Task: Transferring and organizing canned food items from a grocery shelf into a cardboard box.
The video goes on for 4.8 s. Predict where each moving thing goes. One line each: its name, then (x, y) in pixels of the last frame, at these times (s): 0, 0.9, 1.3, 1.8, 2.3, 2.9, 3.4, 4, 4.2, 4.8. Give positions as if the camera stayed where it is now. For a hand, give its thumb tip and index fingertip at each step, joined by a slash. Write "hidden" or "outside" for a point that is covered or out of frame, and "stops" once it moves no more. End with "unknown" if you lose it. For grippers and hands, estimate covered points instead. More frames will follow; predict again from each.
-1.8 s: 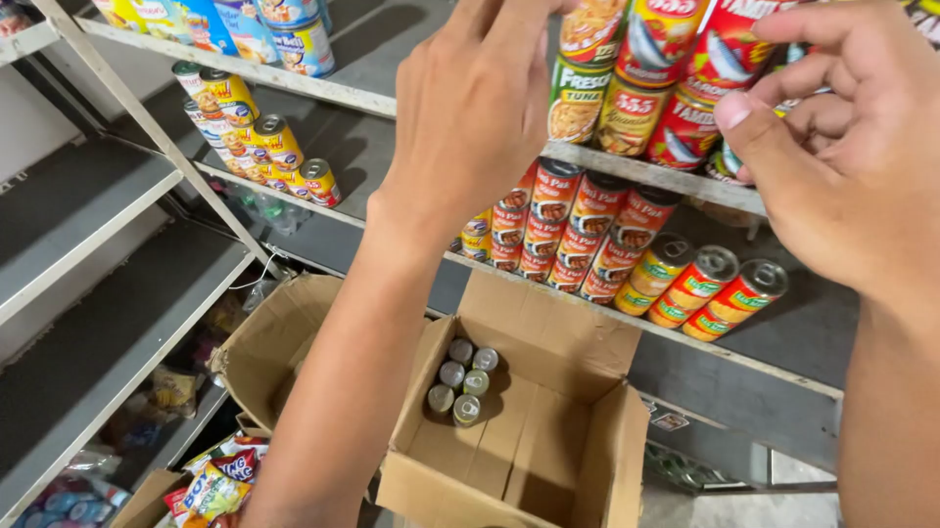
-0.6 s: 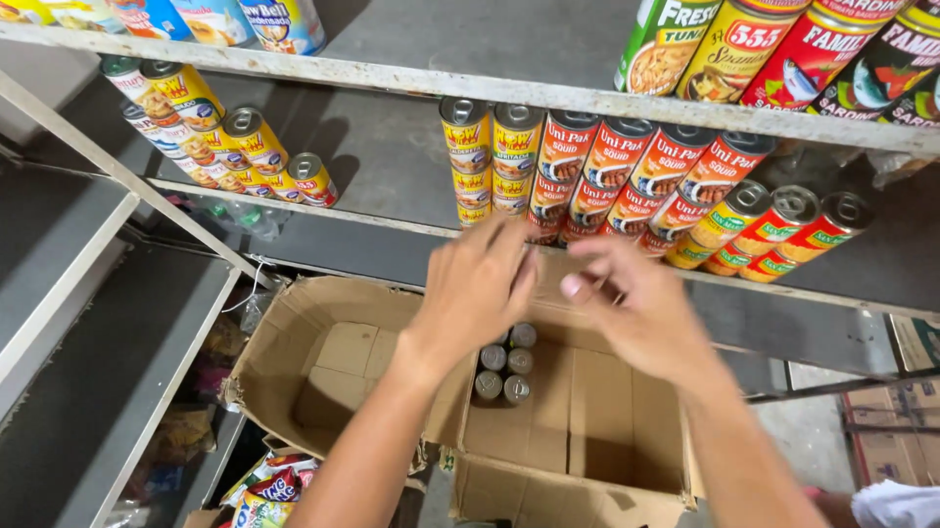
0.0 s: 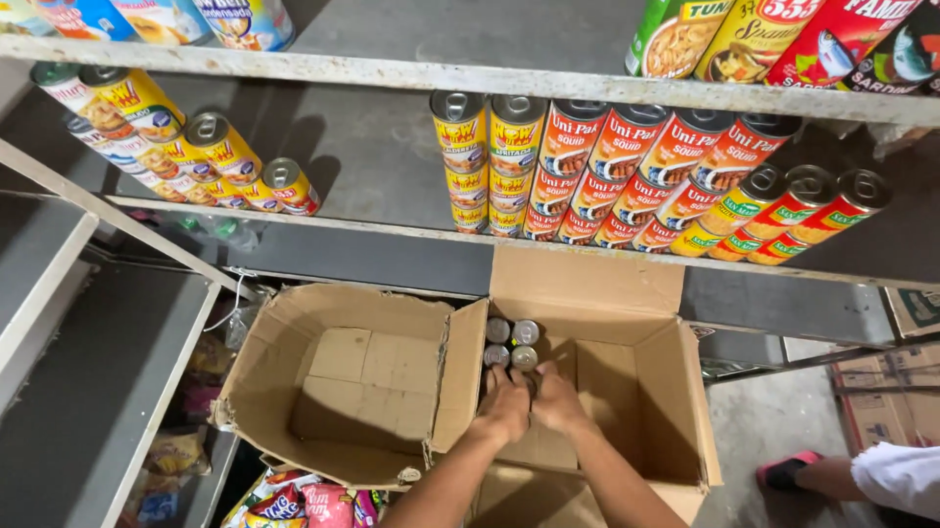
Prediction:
black Family's sardine can: hidden hidden outside outside outside outside outside (580, 352) (534, 387) hidden
black Family's sardine can: hidden hidden outside outside outside outside outside (669, 346) (592, 379) (561, 409)
left hand: (522, 420)/(513, 370) (526, 395)/(535, 378) (722, 331)/(701, 322) outside outside outside outside (600, 374)/(597, 314) (538, 406)/(544, 362) (528, 419)/(534, 406)
right hand: (523, 393)/(541, 368) (559, 390)/(550, 374) (728, 306)/(728, 278) outside outside outside outside (645, 375)/(627, 316) (581, 413)/(571, 368) (554, 436)/(549, 403)

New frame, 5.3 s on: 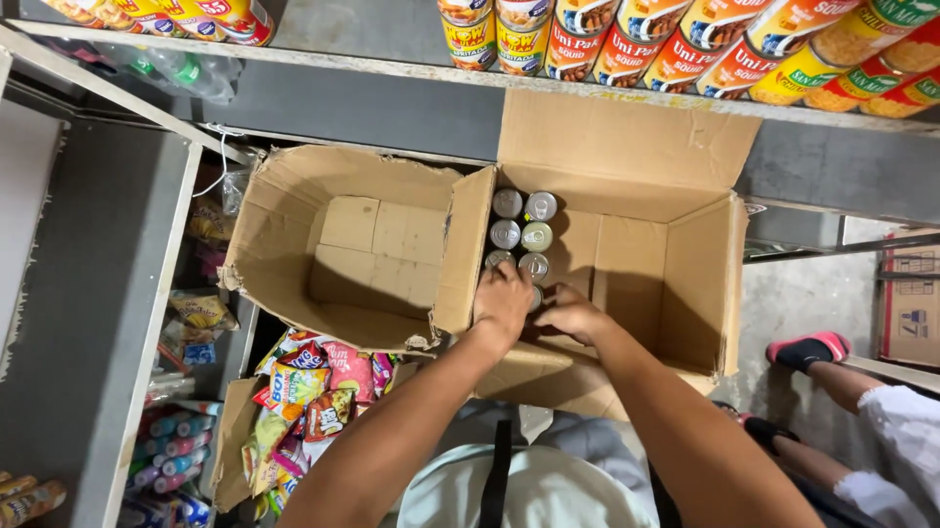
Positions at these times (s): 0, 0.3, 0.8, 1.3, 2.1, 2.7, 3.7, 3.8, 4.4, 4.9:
black Family's sardine can: hidden hidden hidden hidden hidden hidden outside outside (591, 264) (513, 325)
black Family's sardine can: hidden hidden hidden hidden hidden hidden outside outside (635, 273) (542, 328)
left hand: (510, 295)/(512, 269) (507, 307)/(508, 284) (523, 302)/(530, 273) (900, 222)/(818, 229) unknown
right hand: (537, 323)/(537, 299) (539, 320)/(546, 284) (564, 298)/(562, 279) (757, 224)/(736, 190) unknown

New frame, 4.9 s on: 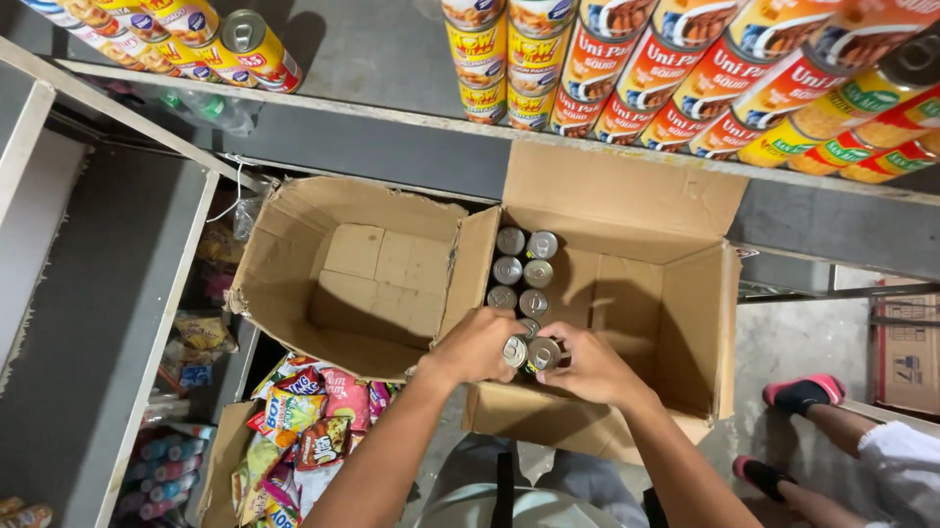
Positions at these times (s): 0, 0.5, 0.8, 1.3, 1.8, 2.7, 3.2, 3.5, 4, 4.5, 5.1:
black Family's sardine can: (542, 356) (547, 350) (568, 357) (532, 362) (533, 366) (544, 362) (564, 364) (567, 350) (570, 365) stops
small can with gold pull-tab lid: (538, 273) (538, 273) (538, 273) (538, 273) (538, 273) (538, 273) (538, 273) (538, 273) (545, 277) (565, 275) (583, 257)
left hand: (507, 372)/(524, 328) (497, 366)/(504, 340) (493, 365)/(516, 339) (491, 356)/(508, 349) (494, 358)/(511, 354) (508, 378)/(514, 355) (521, 376)/(525, 354) (500, 351)/(517, 316) (527, 287)/(512, 253) (520, 288)/(520, 260) (523, 296)/(514, 254)
right hand: (542, 379)/(539, 342) (558, 372)/(544, 336) (577, 366)/(564, 336) (536, 371)/(535, 346) (546, 373)/(548, 348) (549, 365)/(544, 348) (574, 368)/(563, 347) (566, 357)/(560, 333) (545, 284)/(557, 268) (554, 291)/(576, 268) (567, 280)/(593, 258)

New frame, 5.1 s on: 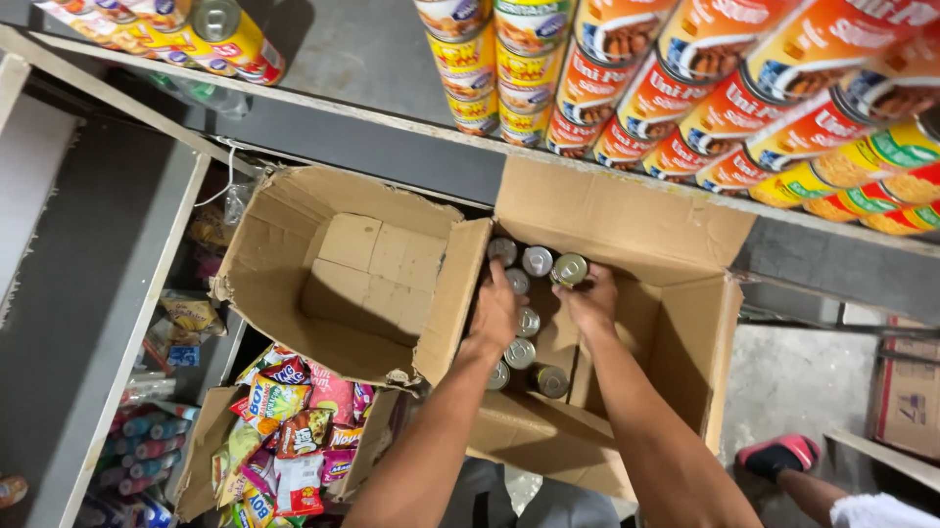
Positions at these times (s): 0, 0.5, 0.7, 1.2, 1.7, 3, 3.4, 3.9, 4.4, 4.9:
black Family's sardine can: (519, 353) (519, 353) (519, 353) (519, 353) (519, 353) (519, 353) (519, 353) (519, 353) (519, 353) (563, 347)
black Family's sardine can: (551, 381) (551, 381) (551, 381) (551, 381) (551, 381) (564, 362) (574, 298) stops
small can with pull-tab lid: (527, 321) (527, 321) (527, 321) (565, 318) (597, 280) stops
small can with pull-tab lid: (484, 314) (484, 314) (496, 309) (522, 297) (544, 287) stops
left hand: (506, 306)/(499, 261) (486, 358)/(489, 308) (511, 324)/(505, 303) (512, 311)/(505, 302) (559, 298)/(551, 294) (534, 311)/(546, 284) (534, 313)/(545, 283) (533, 317)/(544, 280) (489, 340)/(509, 314) (489, 344)/(491, 331)
right hand: (555, 289)/(583, 268) (546, 381)/(556, 341) (537, 346)/(543, 319) (550, 328)/(559, 294) (589, 300)/(608, 268) (549, 381)/(553, 352) (561, 311)/(601, 291) (562, 312)/(579, 297) (557, 333)/(580, 323) (545, 360)/(548, 320)

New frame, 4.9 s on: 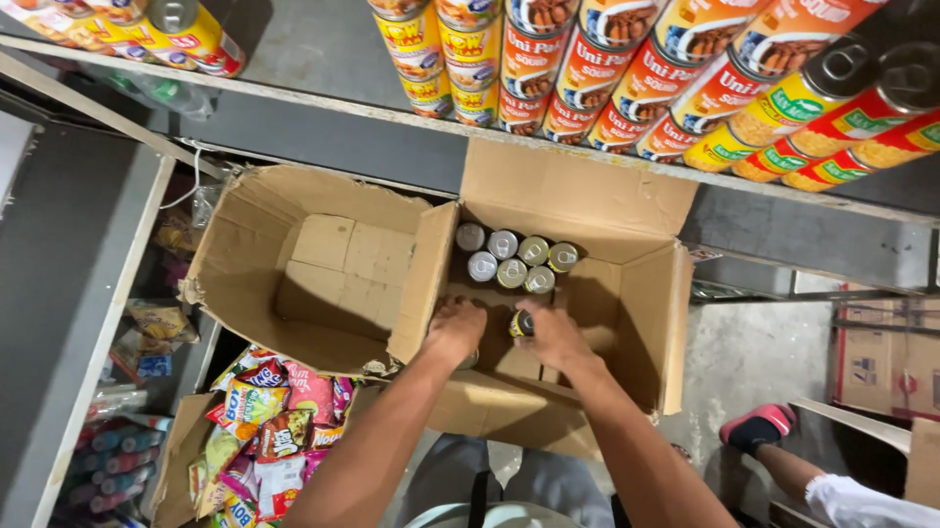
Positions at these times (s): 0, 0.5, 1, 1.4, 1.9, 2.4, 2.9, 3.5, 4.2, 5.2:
black Family's sardine can: hidden hidden (573, 313) (603, 276) (605, 287) stops
black Family's sardine can: (523, 323) (609, 271) (618, 266) stops
black Family's sardine can: (468, 356) (468, 356) (468, 356) (468, 356) (468, 356) (489, 361) (619, 311) (609, 301) (566, 288) (566, 288)
left hand: (464, 333)/(467, 320) (455, 328)/(465, 320) (513, 331)/(563, 306) (571, 296)/(582, 272) (498, 307)/(494, 297) (512, 300)/(504, 306) (580, 337)/(565, 330) (546, 356)/(543, 309) (471, 278)/(428, 248) (488, 263)/(477, 261)
right hand: (518, 344)/(519, 305) (589, 290)/(602, 254) (584, 292)/(613, 267) (597, 297)/(607, 261) (529, 320)/(537, 322) (487, 350)/(495, 353) (596, 324)/(629, 301) (590, 321)/(621, 286) (664, 301)/(701, 281) (695, 306)/(706, 301)

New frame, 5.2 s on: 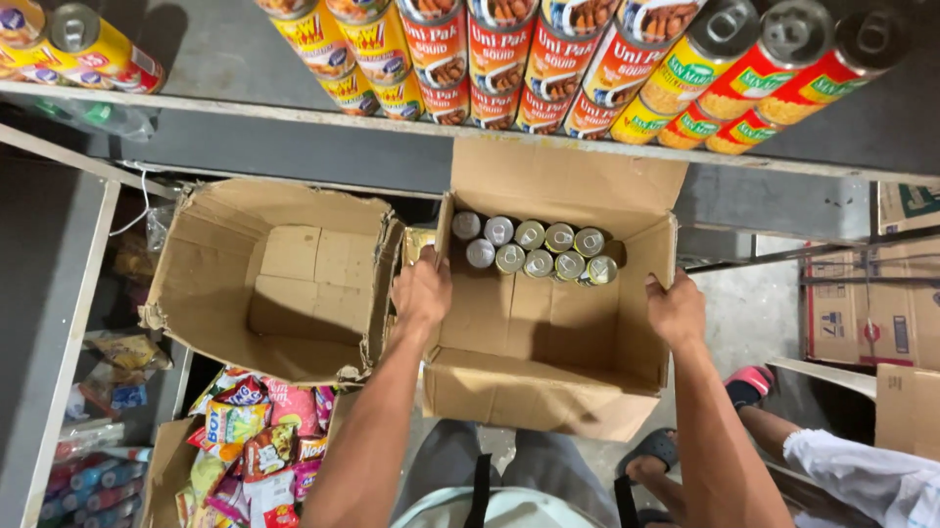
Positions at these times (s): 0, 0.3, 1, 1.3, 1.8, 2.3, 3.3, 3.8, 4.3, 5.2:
black Family's sardine can: hidden hidden hidden hidden hidden hidden hidden hidden outside (582, 248)
left hand: (442, 259)/(432, 259) (440, 258)/(431, 259) (374, 289)/(361, 286) (366, 291)/(354, 284) (376, 283)/(342, 252) (425, 302)/(414, 306) (811, 186)/(784, 163) unknown
right hand: (650, 279)/(661, 272) (645, 274)/(655, 265) (585, 276)/(598, 264) (575, 282)/(588, 274) (551, 282)/(559, 256) (498, 295)/(516, 251) (852, 181)/(833, 154) unknown

